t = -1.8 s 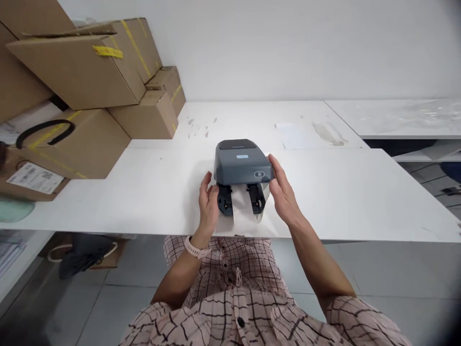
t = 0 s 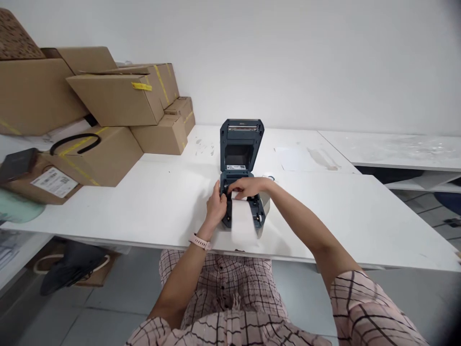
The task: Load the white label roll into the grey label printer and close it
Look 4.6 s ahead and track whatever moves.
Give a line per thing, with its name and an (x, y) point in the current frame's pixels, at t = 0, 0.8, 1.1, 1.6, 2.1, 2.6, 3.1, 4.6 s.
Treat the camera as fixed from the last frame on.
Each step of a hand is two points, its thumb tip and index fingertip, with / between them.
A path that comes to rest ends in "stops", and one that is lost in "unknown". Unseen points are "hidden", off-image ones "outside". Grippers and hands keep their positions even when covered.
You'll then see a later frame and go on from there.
grey label printer: (241, 179) (237, 180) (237, 180) (238, 179) (238, 178) (240, 175) (239, 175) (242, 191)
large white label roll: (269, 181) (269, 181) (269, 181) (269, 181) (269, 176) (237, 188) (238, 188) hidden
small white label roll: (238, 196) (286, 194) stops
right hand: (238, 198)/(228, 194) (296, 196)/(295, 188) (376, 236)/(329, 220) (314, 167)/(308, 183) (269, 183)/(266, 171) (237, 200)/(232, 185) (236, 218)/(228, 203) (268, 186)/(250, 173)

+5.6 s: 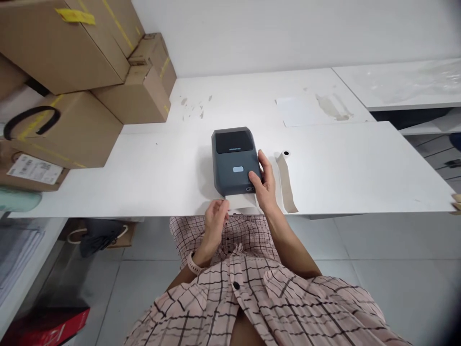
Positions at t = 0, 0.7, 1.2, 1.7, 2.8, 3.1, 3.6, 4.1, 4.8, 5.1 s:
grey label printer: (236, 161) (234, 157) (234, 160) (235, 161) (234, 142) (233, 140) stops
large white label roll: hidden hidden hidden hidden (232, 153) (232, 153) (230, 156) (254, 141) (268, 146) (268, 146)
left hand: (227, 196)/(225, 202) (231, 199)/(225, 208) (218, 183)/(211, 169) (216, 183)/(211, 171) (199, 129)/(205, 113) (215, 111)/(203, 96) (222, 149)/(212, 138) (222, 148)/(207, 136) (221, 147)/(210, 136) (221, 147)/(213, 137)
right hand: (251, 172)/(259, 150) (239, 180)/(240, 159) (242, 172)/(237, 167) (258, 178)/(260, 160) (286, 110)/(270, 96) (267, 84)/(259, 82) (232, 163)/(218, 142) (258, 158)/(239, 118) (294, 144)/(292, 123) (281, 164)/(279, 158)

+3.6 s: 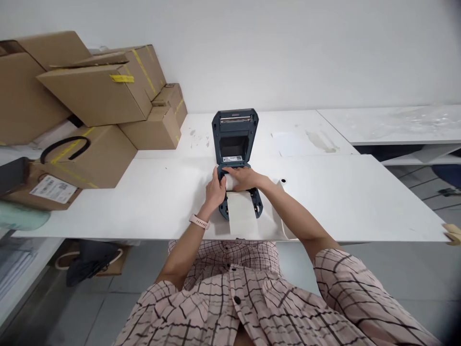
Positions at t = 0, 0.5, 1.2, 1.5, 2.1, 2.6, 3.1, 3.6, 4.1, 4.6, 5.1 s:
grey label printer: (236, 167) (235, 168) (237, 167) (236, 166) (236, 166) (237, 166) (236, 166) (236, 166) (241, 181) (238, 187) (238, 186)
large white label roll: (233, 182) (255, 172) (267, 174) stops
small white label roll: (282, 183) (282, 183) (282, 183) (282, 182) (236, 187) stops
left hand: (227, 176)/(218, 165) (227, 175)/(214, 164) (226, 174)/(216, 164) (225, 174)/(219, 165) (224, 177)/(220, 166) (227, 176)/(227, 169) (228, 176)/(228, 169) (230, 176)/(229, 169) (203, 183)/(201, 176) (228, 188)/(218, 177) (236, 223)/(234, 237)
right hand: (235, 188)/(222, 168) (259, 185)/(243, 152) (290, 173)/(287, 155) (280, 191)/(278, 185) (234, 189)/(230, 183) (235, 218)/(231, 202) (236, 221)/(230, 206) (265, 149)/(262, 134) (269, 154)/(246, 153) (252, 192)/(243, 177) (253, 193)/(243, 182)

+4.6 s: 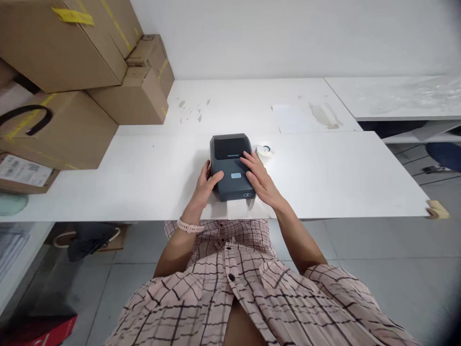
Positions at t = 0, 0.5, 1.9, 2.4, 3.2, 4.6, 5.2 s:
grey label printer: (233, 167) (233, 166) (235, 152) (230, 146) (229, 143) hidden (231, 143)
large white label roll: (265, 153) (265, 153) (265, 153) (265, 153) (265, 153) (252, 142) (229, 161)
small white label roll: (231, 166) (231, 166) (231, 166) (231, 166) (240, 173) (279, 169) (279, 169)
left hand: (222, 169)/(210, 157) (230, 205)/(228, 217) (207, 146)/(207, 128) (223, 166)/(211, 150) (217, 169)/(211, 149) unknown
right hand: (248, 172)/(238, 157) (248, 174)/(238, 162) (270, 139)/(272, 109) (242, 120)/(245, 97) (247, 177)/(229, 168) (252, 157)/(247, 136) (226, 171)/(219, 156)

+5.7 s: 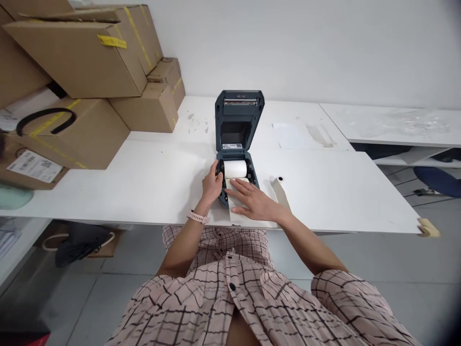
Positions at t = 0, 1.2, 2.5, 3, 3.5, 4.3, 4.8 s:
grey label printer: (236, 154) (240, 163) (239, 174) (240, 175) (239, 175) (238, 175) (242, 163)
left hand: (221, 173)/(219, 160) (212, 169)/(207, 162) (244, 212)/(241, 227) (238, 213)/(235, 224) (226, 197)/(216, 181) (215, 196)/(215, 182) (210, 157)/(216, 144)
right hand: (231, 213)/(224, 191) (278, 129)/(257, 119) (253, 184)/(257, 169) (248, 190)/(247, 174) (241, 200)/(242, 186) (263, 194)/(260, 182) (285, 157)/(268, 139)

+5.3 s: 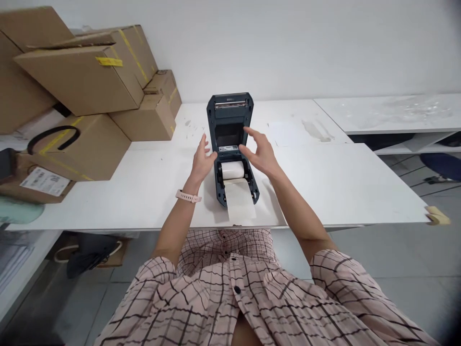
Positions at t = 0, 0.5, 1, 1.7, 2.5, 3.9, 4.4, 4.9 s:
grey label printer: (233, 155) (231, 156) (232, 157) (232, 156) hidden (233, 154) (232, 155) (235, 176)
large white label roll: (233, 170) (231, 171) (269, 151) (259, 162) stops
small white label roll: (278, 178) (278, 178) (278, 178) (278, 178) (231, 176) (232, 175) (232, 176) hidden
left hand: (217, 151)/(206, 135) (219, 178)/(221, 173) (219, 178)/(223, 168) (219, 178)/(222, 168) unknown
right hand: (238, 146)/(241, 128) (230, 179)/(215, 156) (267, 163)/(260, 132) (279, 182)/(273, 173) (231, 179)/(226, 173) (233, 202)/(227, 195) (263, 93)/(251, 90) (251, 174)/(243, 159)

